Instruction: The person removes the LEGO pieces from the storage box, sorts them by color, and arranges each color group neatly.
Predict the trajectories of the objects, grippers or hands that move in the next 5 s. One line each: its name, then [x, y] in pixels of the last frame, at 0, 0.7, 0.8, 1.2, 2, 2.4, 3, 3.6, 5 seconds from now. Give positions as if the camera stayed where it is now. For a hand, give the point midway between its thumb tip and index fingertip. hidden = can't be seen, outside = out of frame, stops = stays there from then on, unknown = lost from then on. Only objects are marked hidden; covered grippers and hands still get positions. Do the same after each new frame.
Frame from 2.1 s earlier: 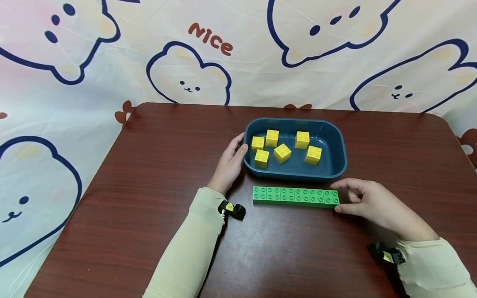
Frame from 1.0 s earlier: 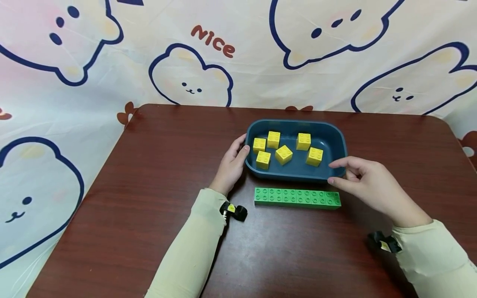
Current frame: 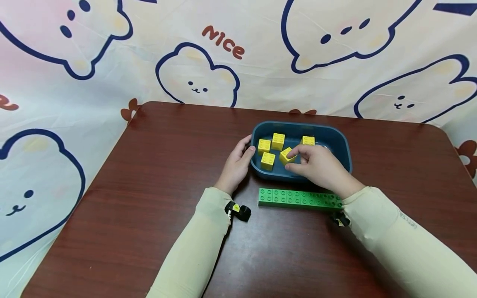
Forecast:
yellow LEGO brick: [268, 161] [268, 162] [269, 161] [270, 160] [275, 159] [279, 157] [275, 184] [266, 206] [265, 217]
right hand: [281, 164] [265, 161] [265, 160] [266, 160] [273, 158] [279, 157] [275, 185] [265, 208] [263, 219]

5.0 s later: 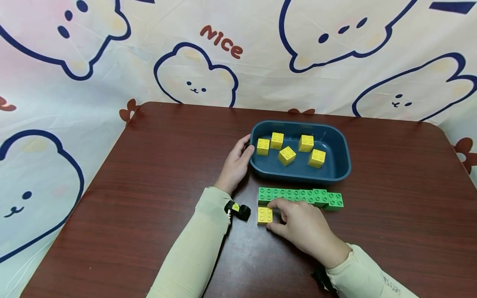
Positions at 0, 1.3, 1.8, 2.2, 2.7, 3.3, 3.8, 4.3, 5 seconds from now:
yellow LEGO brick: [263, 147] [263, 147] [263, 147] [263, 147] [263, 147] [262, 148] [264, 148] [268, 145] [276, 164]
right hand: [262, 218] [279, 168] [275, 155] [269, 151] [263, 147] [262, 147] [264, 147] [267, 144] [277, 165]

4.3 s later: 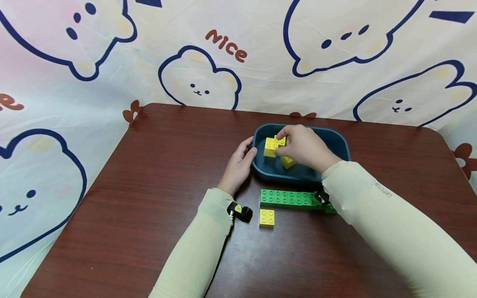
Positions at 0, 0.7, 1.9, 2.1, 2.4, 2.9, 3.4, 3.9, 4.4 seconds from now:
yellow LEGO brick: [271, 147] [279, 166] [286, 200] [286, 206] [286, 211] [284, 217] stops
right hand: [270, 146] [280, 167] [290, 202] [289, 208] [288, 212] [284, 217] [282, 219] stops

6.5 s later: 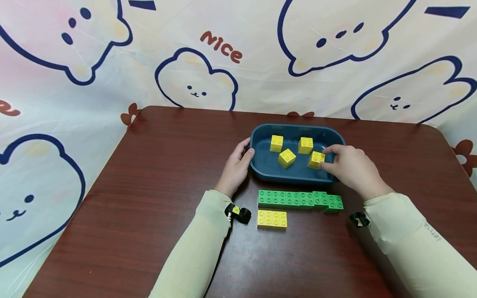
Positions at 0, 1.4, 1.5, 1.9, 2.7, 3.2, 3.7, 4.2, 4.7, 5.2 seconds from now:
yellow LEGO brick: [316, 161] [316, 163] [316, 162] [318, 163] [312, 188] [303, 210] [297, 217] stops
right hand: [316, 160] [316, 163] [317, 163] [321, 164] [316, 190] [306, 212] [299, 219] stops

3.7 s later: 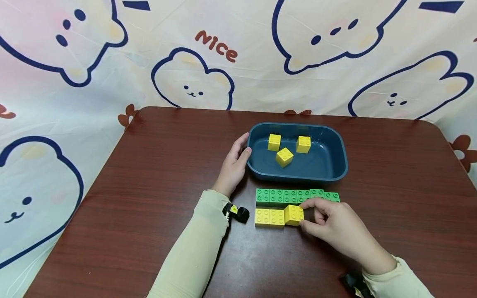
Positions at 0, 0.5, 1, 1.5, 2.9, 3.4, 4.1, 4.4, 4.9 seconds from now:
yellow LEGO brick: [303, 144] [303, 144] [303, 144] [303, 144] [303, 144] [303, 145] [302, 144] [304, 144] [308, 157]
right hand: [296, 217] [293, 217] [291, 220] [293, 217] [302, 142] [301, 141] [302, 141] [304, 140] [308, 156]

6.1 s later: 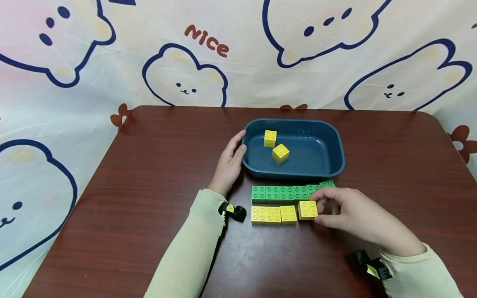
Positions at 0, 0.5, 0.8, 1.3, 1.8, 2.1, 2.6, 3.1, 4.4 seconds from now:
right hand: [306, 211] [302, 214] [301, 217] [300, 216] [302, 214] [304, 197] [298, 168] [289, 148] [279, 154]

